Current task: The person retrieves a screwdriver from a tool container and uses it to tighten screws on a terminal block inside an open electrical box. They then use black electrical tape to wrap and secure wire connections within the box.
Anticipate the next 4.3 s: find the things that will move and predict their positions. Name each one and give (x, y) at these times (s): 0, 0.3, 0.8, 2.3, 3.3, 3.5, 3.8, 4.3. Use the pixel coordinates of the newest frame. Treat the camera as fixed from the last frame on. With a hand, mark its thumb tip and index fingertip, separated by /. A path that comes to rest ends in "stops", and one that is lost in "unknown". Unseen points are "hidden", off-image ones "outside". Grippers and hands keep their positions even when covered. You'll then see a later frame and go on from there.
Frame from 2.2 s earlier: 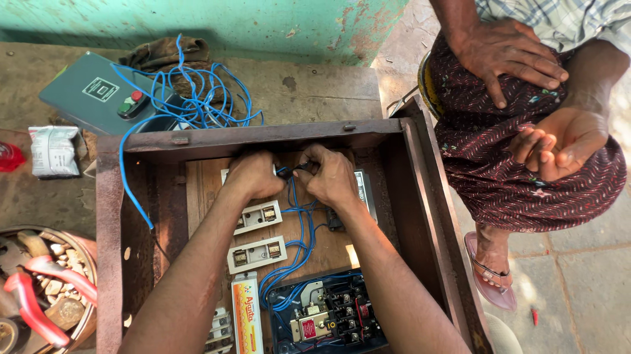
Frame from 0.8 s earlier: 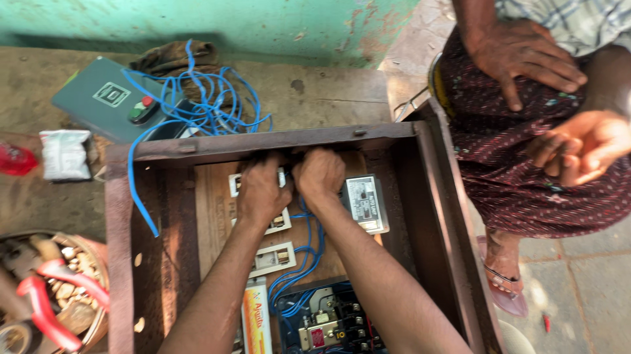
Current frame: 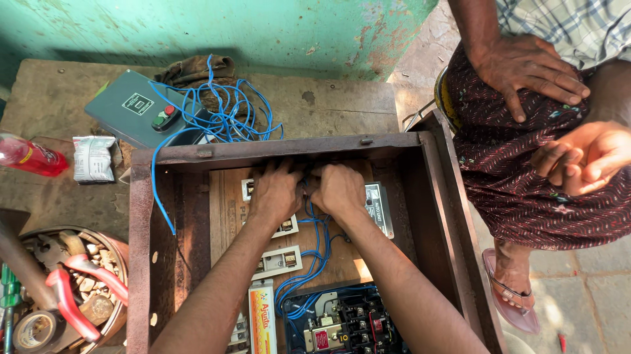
left hand: (297, 191)/(304, 171) (297, 189)/(296, 179) (302, 193)/(292, 181) (294, 195)/(301, 175) (305, 193)/(306, 194) (306, 195)/(306, 197) (304, 191)/(306, 191) (296, 198)/(306, 184)

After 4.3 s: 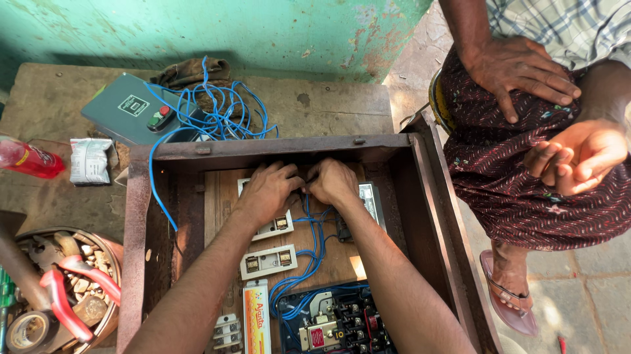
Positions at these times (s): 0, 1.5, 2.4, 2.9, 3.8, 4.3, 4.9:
left hand: (292, 198)/(302, 184) (293, 182)/(296, 170) (297, 194)/(293, 177) (294, 195)/(289, 178) (298, 190)/(290, 176) (289, 176)/(287, 174) (287, 179)/(285, 172)

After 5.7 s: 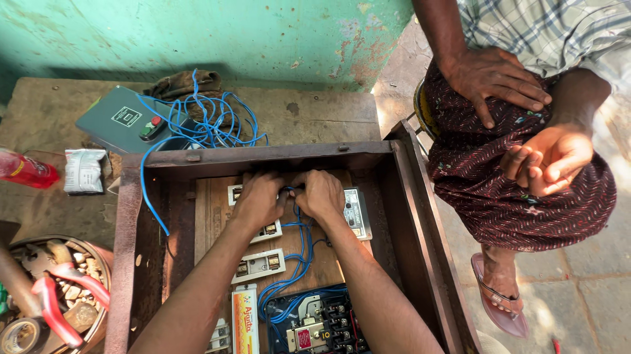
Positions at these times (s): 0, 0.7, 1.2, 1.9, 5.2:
roll of black electrical tape: (22, 336) (22, 336) (22, 336) (43, 342) hidden
left hand: (283, 196)/(283, 187) (289, 182)/(287, 185) outside outside outside
right hand: (292, 192)/(296, 182) (302, 198)/(302, 189) (261, 230)/(265, 220) outside/(71, 332) unknown

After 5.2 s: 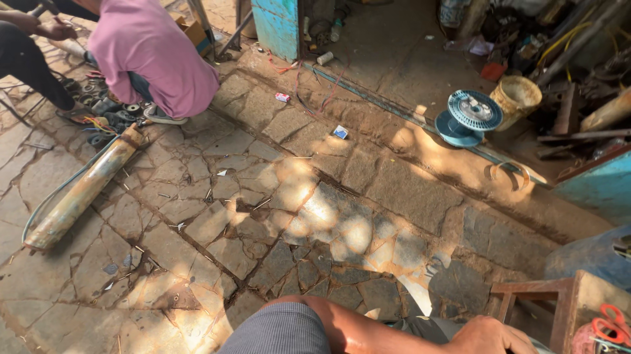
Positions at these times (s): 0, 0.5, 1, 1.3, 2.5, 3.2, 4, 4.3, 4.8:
left hand: outside outside (467, 271)/(446, 273) (453, 312)/(443, 312) outside outside outside outside outside

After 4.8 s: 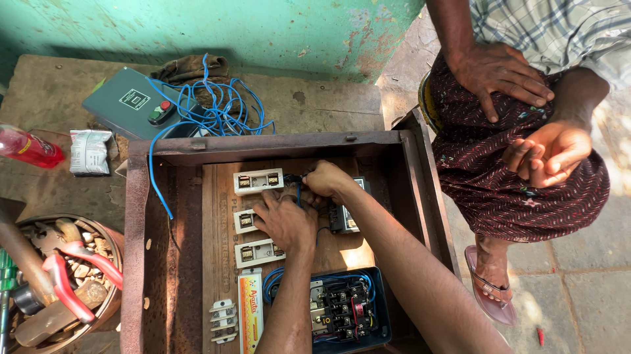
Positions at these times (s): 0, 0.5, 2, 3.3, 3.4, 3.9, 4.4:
left hand: (310, 212)/(294, 208) (310, 210)/(295, 210) (295, 214)/(289, 198) (249, 235)/(245, 219) (218, 257)/(218, 238) (295, 212)/(295, 194) (307, 213)/(300, 199)
right hand: (303, 177)/(305, 189) (305, 186)/(310, 187) (303, 188)/(320, 175) (284, 184)/(292, 194) (282, 187)/(291, 195) (311, 184)/(316, 188) (312, 190)/(320, 178)

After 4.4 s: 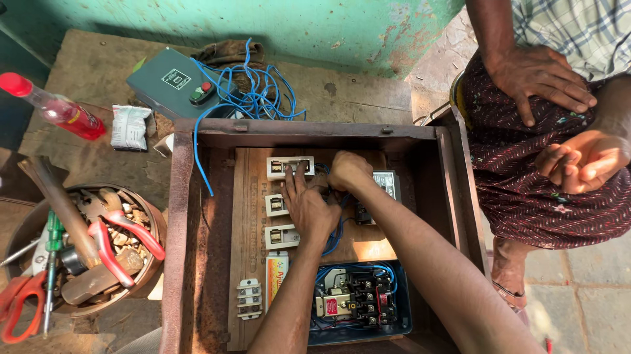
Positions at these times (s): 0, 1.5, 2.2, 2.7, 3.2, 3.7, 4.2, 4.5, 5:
roll of black electrical tape: (74, 260) (74, 260) (74, 260) (74, 260) (74, 260) (74, 260) (74, 260) (69, 256) outside
left hand: (334, 200)/(327, 187) (334, 198)/(328, 196) (332, 200)/(329, 197) (330, 204)/(323, 201) (328, 194)/(324, 177) (123, 275)/(118, 260) (14, 332)/(35, 304) outside/(21, 311) outside
right hand: (337, 180)/(345, 169) (323, 180)/(326, 184) (329, 187)/(345, 180) (324, 174)/(326, 162) (327, 172)/(326, 163) (337, 169)/(336, 168) (103, 279)/(85, 263) (78, 260)/(69, 254) outside

